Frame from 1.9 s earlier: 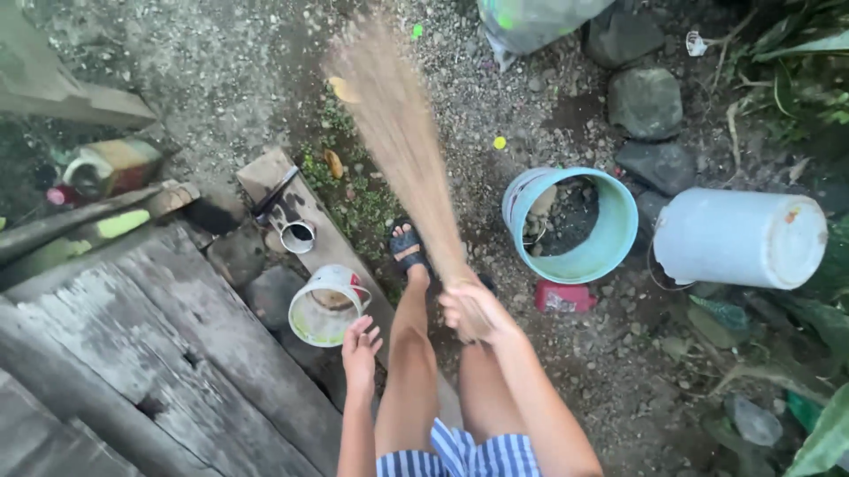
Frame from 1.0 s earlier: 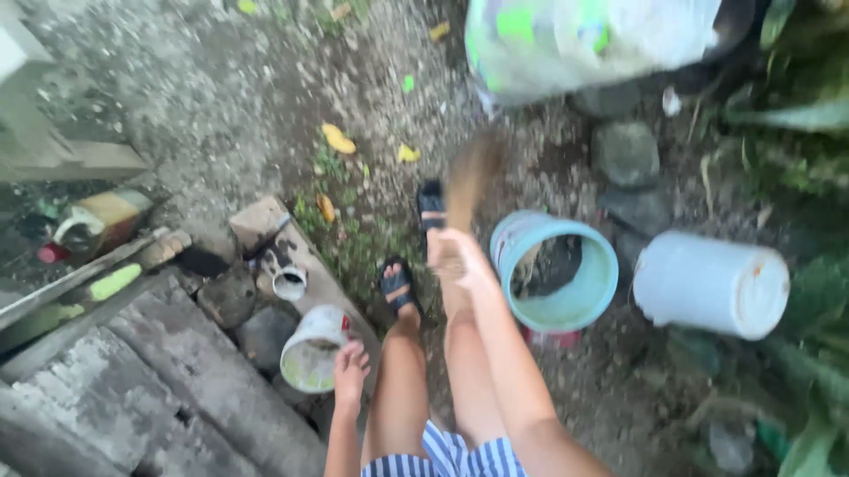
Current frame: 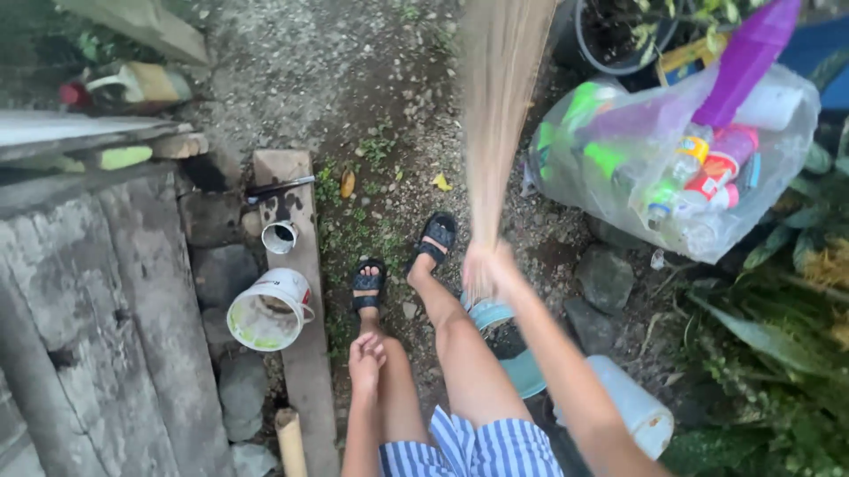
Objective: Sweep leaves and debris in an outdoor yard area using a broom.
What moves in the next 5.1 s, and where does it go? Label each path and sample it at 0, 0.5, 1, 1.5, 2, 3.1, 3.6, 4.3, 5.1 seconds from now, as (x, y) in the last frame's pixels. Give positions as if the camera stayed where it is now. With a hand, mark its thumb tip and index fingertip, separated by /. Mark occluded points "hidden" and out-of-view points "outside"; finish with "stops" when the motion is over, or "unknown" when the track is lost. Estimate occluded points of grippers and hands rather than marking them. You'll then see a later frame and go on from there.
brown stick broom: (496, 139) (388, 252) (380, 234) (465, 164) (399, 158) (511, 225) outside outside outside
left hand: (370, 344)/(372, 333) (372, 358)/(370, 342) (373, 347)/(373, 335) (378, 334)/(380, 321) (370, 336)/(372, 322) (365, 287)/(365, 270) (324, 205)/(326, 189) (309, 166)/(315, 157) (419, 139)/(417, 114)
right hand: (469, 250)/(469, 257) (374, 360)/(375, 359) (398, 336)/(403, 328) (475, 256)/(479, 264) (433, 211)/(438, 216) (512, 270)/(503, 270) (538, 32)/(515, 31) outside outside/(581, 1)

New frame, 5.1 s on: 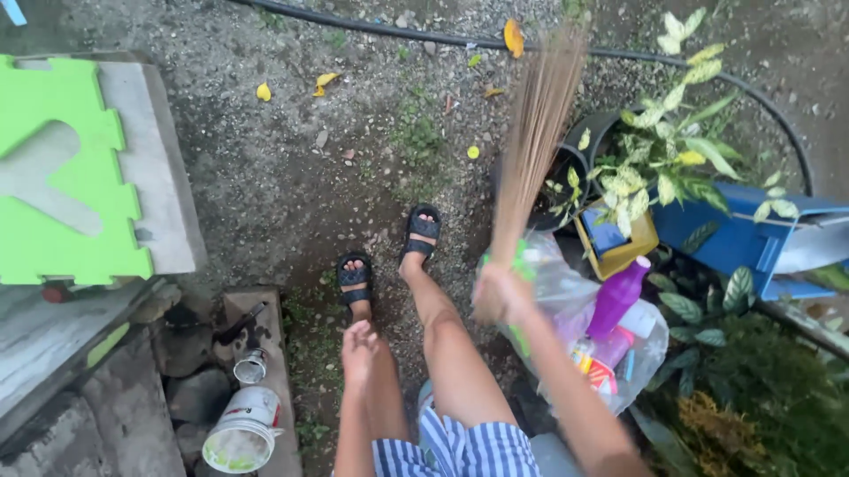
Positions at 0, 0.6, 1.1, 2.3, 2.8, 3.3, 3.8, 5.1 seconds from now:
brown stick broom: (527, 170) (466, 158) (301, 126) (470, 179) (588, 27) (551, 71) outside outside
left hand: (366, 342)/(364, 319) (352, 318)/(351, 303) (318, 290)/(316, 272) (279, 190)/(288, 177) (302, 152)/(312, 141) (337, 161)/(345, 146) (519, 43)/(518, 34) (372, 35)/(370, 30)
right hand: (485, 270)/(484, 275) (457, 224)/(458, 231) (347, 176)/(357, 183) (447, 233)/(441, 237) (530, 109)/(516, 104) (564, 120)/(564, 127) (639, 40)/(629, 46) outside

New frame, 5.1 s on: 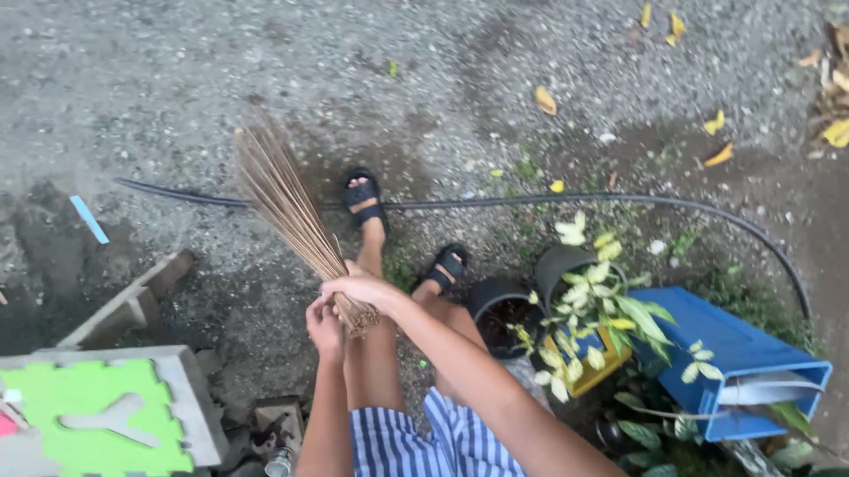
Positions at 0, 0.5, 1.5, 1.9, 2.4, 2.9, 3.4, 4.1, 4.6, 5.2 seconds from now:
brown stick broom: (302, 232) (437, 95) (681, 142) (643, 191) (523, 180) (649, 155) (653, 187) (718, 137) (805, 87) (774, 154)
left hand: (327, 301)/(326, 295) (273, 229)/(277, 224) (387, 131)/(399, 116) (570, 24)/(571, 32) outside outside outside outside outside outside
right hand: (324, 293)/(325, 283) (453, 150)/(448, 158) (630, 185)/(642, 180) (575, 229)/(573, 229) (529, 161)/(521, 161) (603, 120)/(573, 154) (624, 143)/(614, 172) (683, 89)/(662, 128) (804, 66)/(799, 63) (771, 132)/(773, 126)

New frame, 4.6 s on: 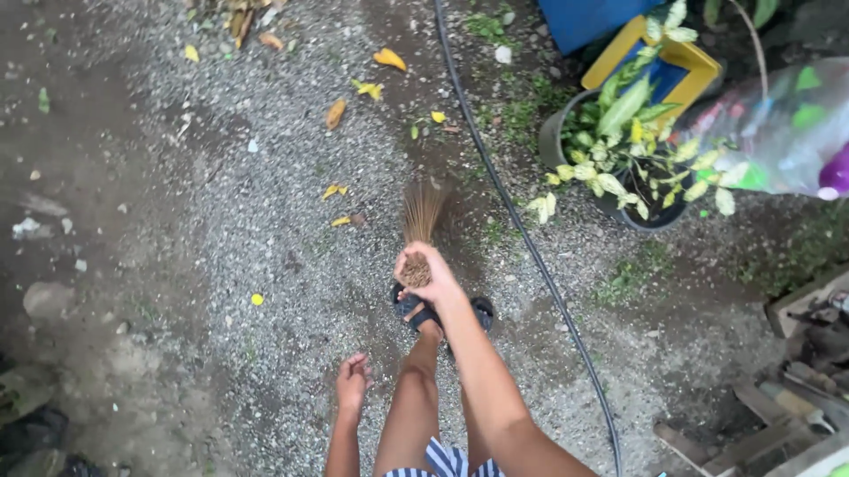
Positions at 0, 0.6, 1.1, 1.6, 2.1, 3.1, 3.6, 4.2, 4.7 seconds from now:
brown stick broom: (421, 232) (459, 187) (492, 70) (488, 22) (379, 112) (268, 259) (216, 256) (170, 227) (78, 175)
left hand: (359, 362)/(362, 352) (353, 351)/(356, 340) (382, 227)/(387, 224) (390, 226)/(387, 217) (416, 263)/(404, 251) (374, 314)/(365, 313) (309, 350)/(300, 348) (293, 383)/(281, 376) (237, 314)/(234, 310)
right hand: (412, 249)/(412, 256) (446, 204)/(442, 208) (490, 135)/(495, 123) (532, 100)/(531, 82) (450, 191)/(440, 184) (317, 261)/(325, 262) (272, 305)/(286, 294) (199, 285)/(206, 245) (120, 185)/(136, 185)

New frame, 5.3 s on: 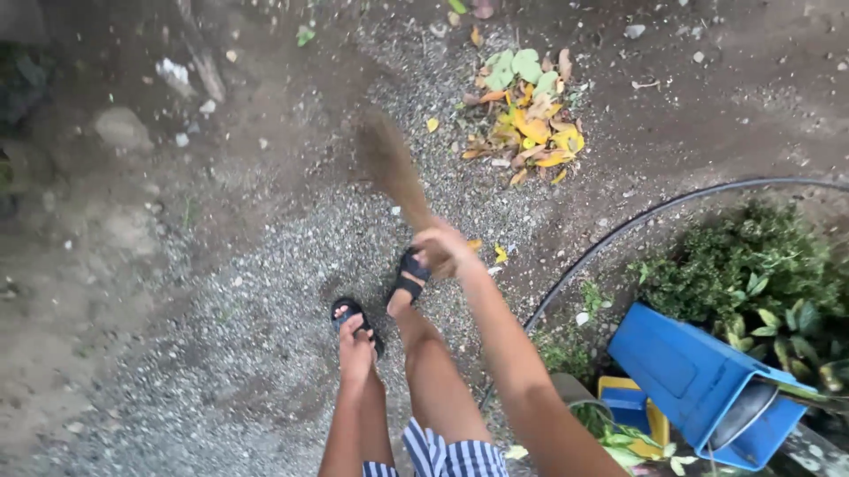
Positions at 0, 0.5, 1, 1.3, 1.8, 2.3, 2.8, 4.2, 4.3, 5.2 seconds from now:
brown stick broom: (405, 188) (509, 317) (535, 257) (515, 314) (535, 222) (521, 324) (575, 302) outside outside outside
left hand: (362, 332)/(360, 315) (377, 297)/(376, 279) (381, 244)/(391, 230) (365, 209)/(372, 199) (361, 206)/(367, 201) (406, 212)/(413, 203) (441, 202)/(452, 193) (394, 20)/(402, 5) (417, 7)/outside outside
right hand: (418, 240)/(427, 218) (502, 382)/(512, 361) (519, 286)/(507, 284) (495, 335)/(488, 330) (525, 248)/(513, 246) (512, 337)/(494, 335) (561, 311)/(550, 309) outside outside outside

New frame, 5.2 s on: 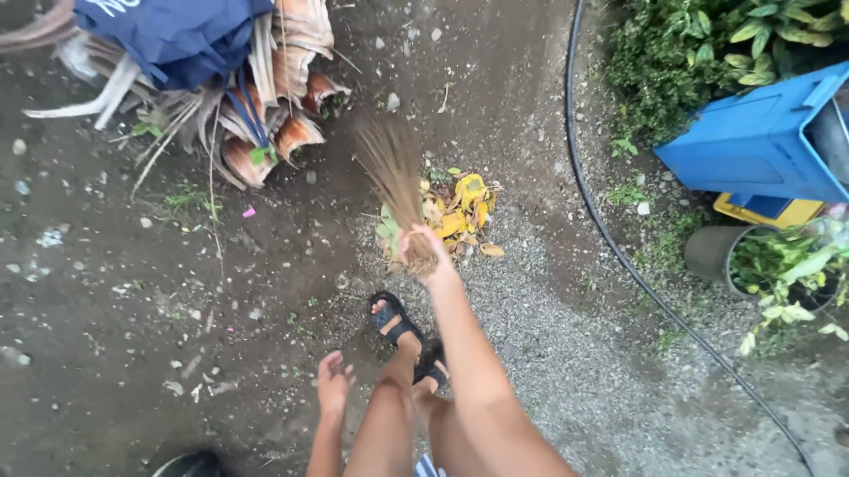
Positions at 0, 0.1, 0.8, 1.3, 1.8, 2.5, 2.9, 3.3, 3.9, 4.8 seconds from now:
brown stick broom: (402, 196) (421, 223) (551, 465) outside outside outside outside outside outside outside
left hand: (341, 366)/(338, 352) (344, 365)/(342, 350) (433, 385)/(434, 363) (456, 440)/(457, 425) (450, 455)/(452, 445) outside outside outside outside (836, 279)/(837, 285)
right hand: (412, 227)/(403, 229) (429, 244)/(418, 244) outside outside outside outside outside outside outside outside

